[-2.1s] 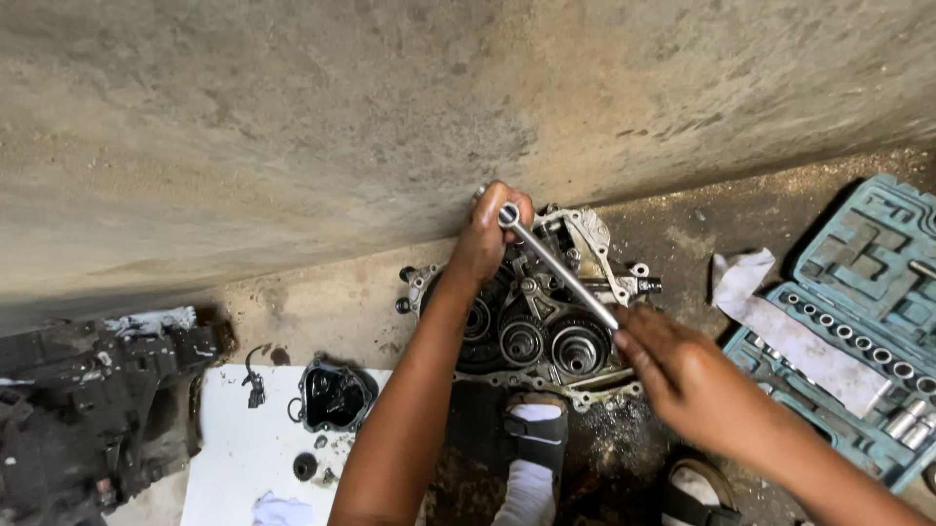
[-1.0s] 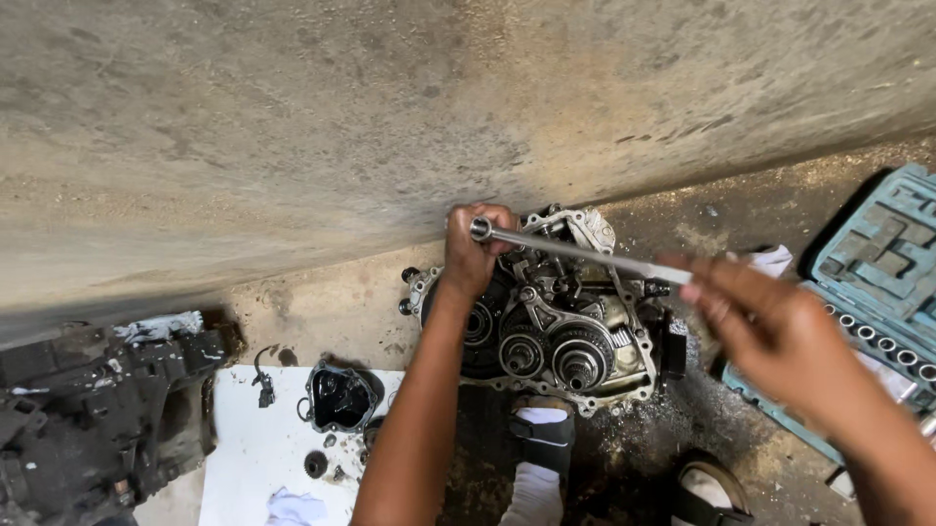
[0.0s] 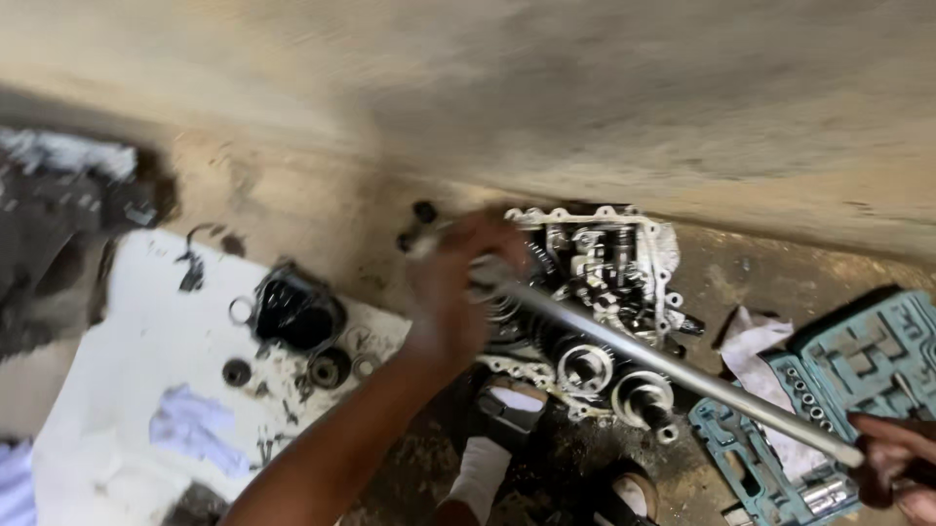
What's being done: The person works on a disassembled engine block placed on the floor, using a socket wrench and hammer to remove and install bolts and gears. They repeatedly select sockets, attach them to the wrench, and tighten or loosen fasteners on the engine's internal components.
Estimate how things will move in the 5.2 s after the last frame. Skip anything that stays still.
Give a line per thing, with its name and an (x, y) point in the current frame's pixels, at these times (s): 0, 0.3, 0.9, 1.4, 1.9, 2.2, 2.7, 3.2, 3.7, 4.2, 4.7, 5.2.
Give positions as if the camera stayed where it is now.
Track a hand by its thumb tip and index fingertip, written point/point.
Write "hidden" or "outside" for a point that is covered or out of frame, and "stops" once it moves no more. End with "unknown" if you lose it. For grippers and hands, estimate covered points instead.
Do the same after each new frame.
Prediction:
steel sliding T-bar wrench handle: (673, 368) (590, 287) (594, 247) (674, 318) (406, 294) (330, 310) (326, 345) (369, 310) (360, 303) (337, 346) (340, 330) (361, 317)
socket extension bar: hidden hidden hidden hidden (336, 240) (288, 333) (296, 408) (328, 373) (328, 349) (346, 309) (328, 304) (327, 301)
open engine casing with gears: (570, 307) (570, 307) (570, 307) (570, 307) (570, 307) (570, 307) (538, 288) (545, 281) (546, 331) (549, 338) (545, 334) (543, 332)
left hand: (496, 236)/(511, 259) (406, 169)/(435, 223) (414, 115)/(451, 169) (539, 162)/(545, 206) (233, 207)/(271, 258) (139, 306)/(187, 339) (140, 372)/(191, 409) (184, 340)/(233, 381) (170, 325)/(216, 366) (183, 294)/(222, 353) (205, 290)/(230, 339) (214, 288)/(250, 336)
right hand: (893, 426)/(878, 396) (893, 383)/(864, 357) (884, 317)/(828, 279) (779, 351)/(748, 332) (665, 265)/(676, 258) (687, 341)/(696, 334) (547, 386)/(572, 364) (549, 388)/(563, 368) (542, 449)/(554, 432) (649, 439)/(646, 436) (639, 345)/(635, 319) (673, 345)/(625, 324)

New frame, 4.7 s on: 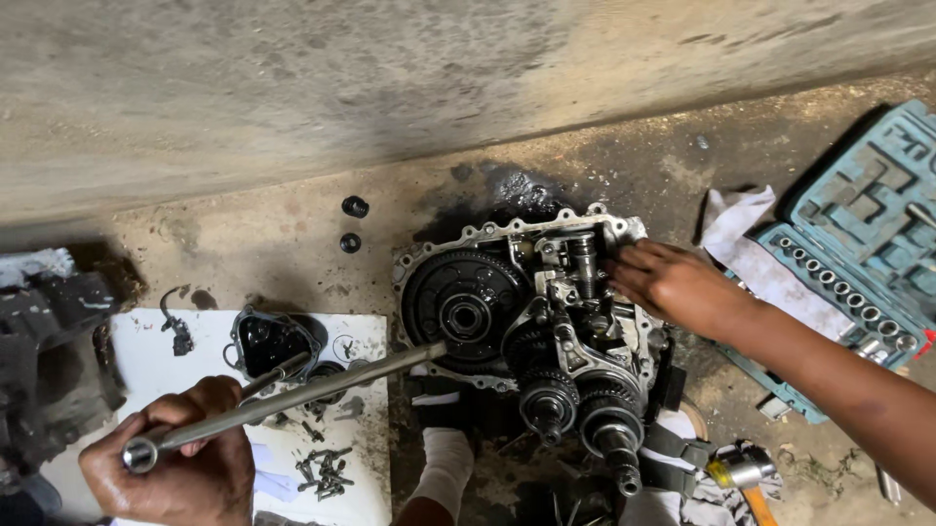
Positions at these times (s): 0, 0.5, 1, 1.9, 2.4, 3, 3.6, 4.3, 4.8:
steel sliding T-bar wrench handle: (292, 397) (317, 374) (351, 314) outside (728, 314) (717, 419) (830, 312) (877, 372) hidden
socket extension bar: (271, 377) (274, 371) hidden hidden (650, 290) (660, 284) hidden hidden hidden
left hand: (126, 418)/(176, 450) (148, 405)/(205, 434) (165, 358)/(228, 384) (902, 313)/(933, 292) (638, 295)/(662, 281) (637, 295)/(660, 274) (659, 313)/(661, 302) (661, 264)/(672, 203) outside
right hand: (627, 294)/(615, 268) (669, 279)/(611, 273) (648, 290)/(608, 263) (927, 354)/outside (702, 337)/(730, 318) (689, 325)/(678, 308) (694, 334)/(708, 292) (667, 339)/(692, 281) outside/(892, 317)

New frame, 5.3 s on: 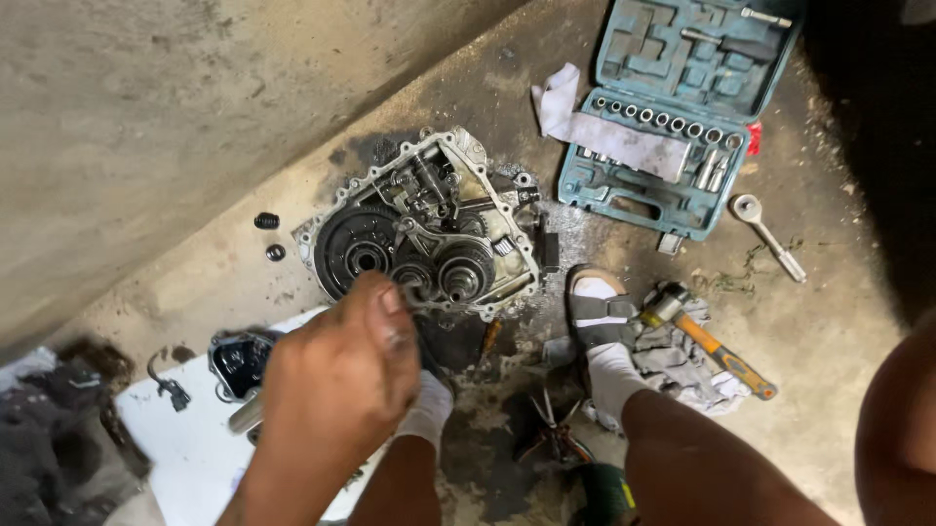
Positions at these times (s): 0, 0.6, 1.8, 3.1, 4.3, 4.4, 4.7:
steel sliding T-bar wrench handle: hidden (673, 177) (527, 158) stops
socket extension bar: (249, 416) hidden hidden (464, 149) hidden hidden hidden
chrome ratchet wrench: (768, 237) (768, 237) (597, 140) (552, 169) (532, 220) (510, 232) (498, 250)
left hand: (405, 297)/(403, 293) (368, 315)/(369, 340) (464, 107)/(495, 123) (438, 113)/(457, 187) (459, 139)/(486, 159) (458, 149)/(479, 165) (452, 168)/(463, 183)
right hand: (831, 90)/(841, 64) (683, 158)/(694, 150) (589, 141)/(563, 144) (537, 126)/(526, 162) (510, 214)/(488, 191) (488, 231)/(467, 222) (521, 321)/(505, 305)

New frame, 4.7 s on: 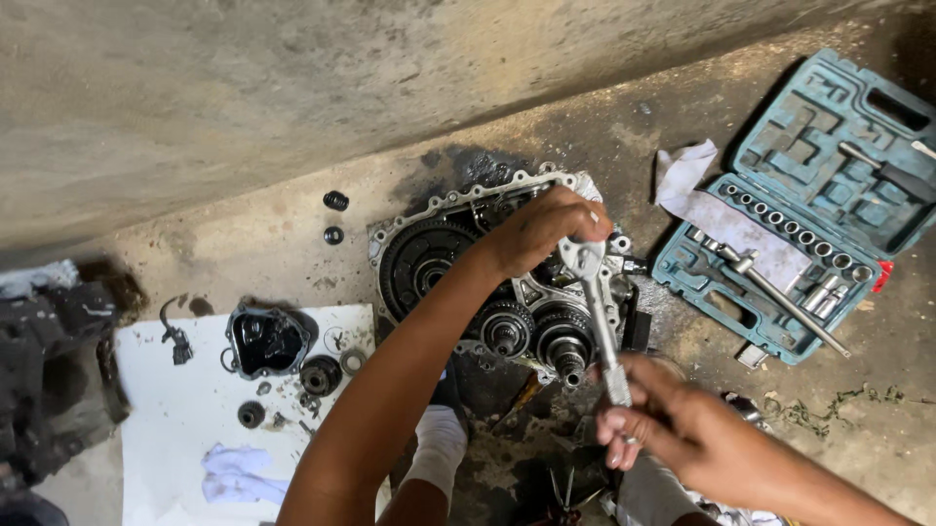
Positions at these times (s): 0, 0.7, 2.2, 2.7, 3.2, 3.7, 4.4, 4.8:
chrome ratchet wrench: (601, 324) (656, 258) (670, 173) (648, 220) (629, 263) (619, 318) (675, 168) (679, 156)
left hand: (593, 226)/(591, 243) (568, 200)/(568, 151) (624, 227)/(631, 198) (620, 231)/(620, 202) (610, 219)/(602, 211) (611, 185)/(606, 229) (607, 214)/(601, 230) (610, 230)/(610, 215)
right hand: (621, 420)/(600, 391) (746, 303)/(735, 293) (646, 216)/(647, 196) (645, 254)/(652, 233) (640, 285)/(653, 262) (633, 301)/(651, 292) (662, 198)/(649, 183) (660, 212)/(650, 189)

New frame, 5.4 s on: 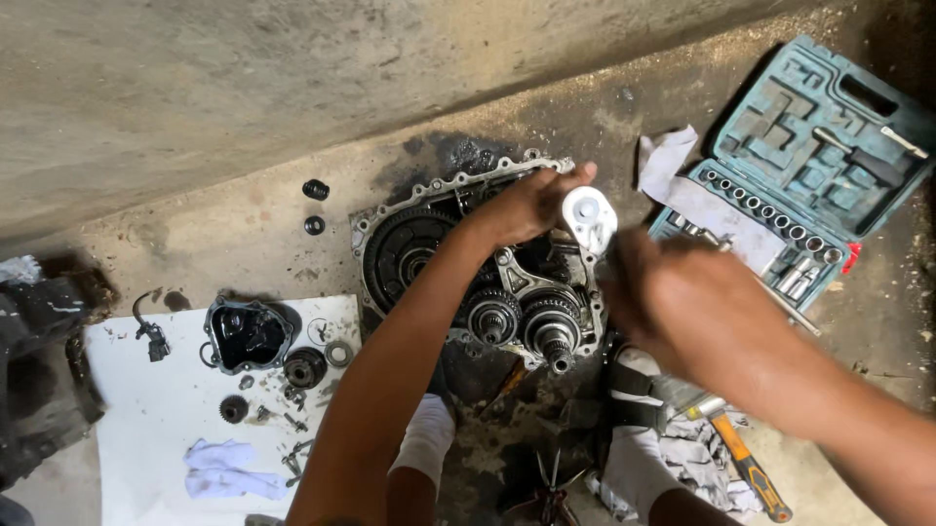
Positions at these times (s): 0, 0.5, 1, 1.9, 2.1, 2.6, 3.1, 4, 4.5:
chrome ratchet wrench: (607, 260) (602, 251) (599, 238) (617, 224) (601, 253) (598, 269) (586, 279) (584, 264) (590, 230)
left hand: (580, 194)/(577, 209) (576, 183)/(573, 224) (576, 190)/(563, 232) (580, 219)/(584, 222) (576, 206)/(572, 231) (580, 188)/(566, 239) (574, 184)/(570, 232) (572, 185)/(562, 235) (567, 193)/(559, 229)
right hand: (615, 253)/(630, 233) (635, 280)/(626, 247) (629, 261)/(625, 246) (611, 194)/(614, 171) (625, 247)/(625, 226) (637, 280)/(639, 266) (617, 283)/(623, 276) (604, 284)/(619, 262) (653, 244)/(614, 209)

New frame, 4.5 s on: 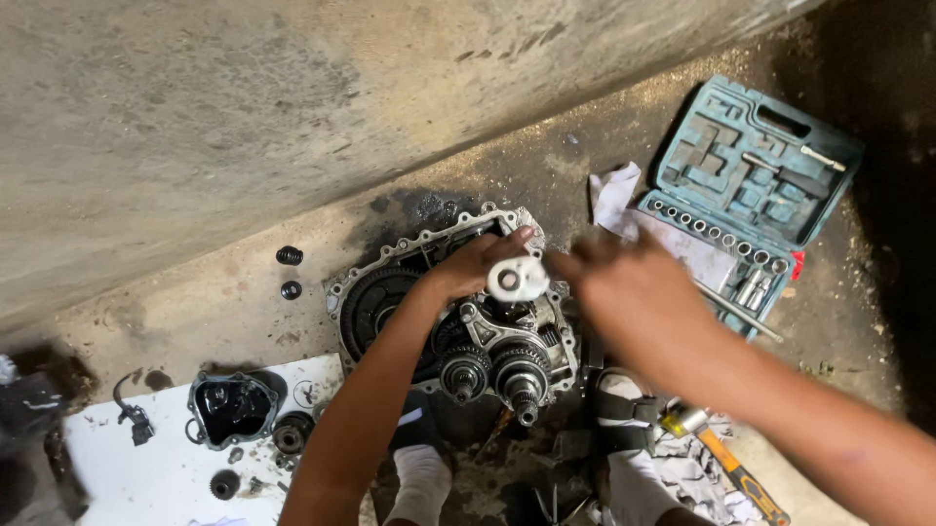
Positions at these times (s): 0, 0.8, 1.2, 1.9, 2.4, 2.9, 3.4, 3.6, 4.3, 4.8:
chrome ratchet wrench: (548, 278) (528, 234) (533, 266) (515, 297) (536, 320) (536, 313) (512, 278) (524, 223) (523, 220) (521, 192)
left hand: (527, 241)/(525, 272) (466, 174)/(487, 217) (474, 195)/(500, 220) (482, 206)/(494, 247) (478, 214)/(497, 256) (498, 251)/(509, 218) (474, 219)/(500, 258) (474, 216)/(504, 247) (458, 220)/(483, 254) (458, 227)/(479, 259)
right hand: (599, 295)/(561, 265) (519, 262)/(525, 236) (517, 298)/(516, 261) (489, 327)/(488, 298) (511, 332)/(509, 298) (517, 326)/(518, 320) (508, 306)/(506, 285) (507, 261)/(495, 244) (523, 247)/(506, 228) (522, 246)/(504, 235)

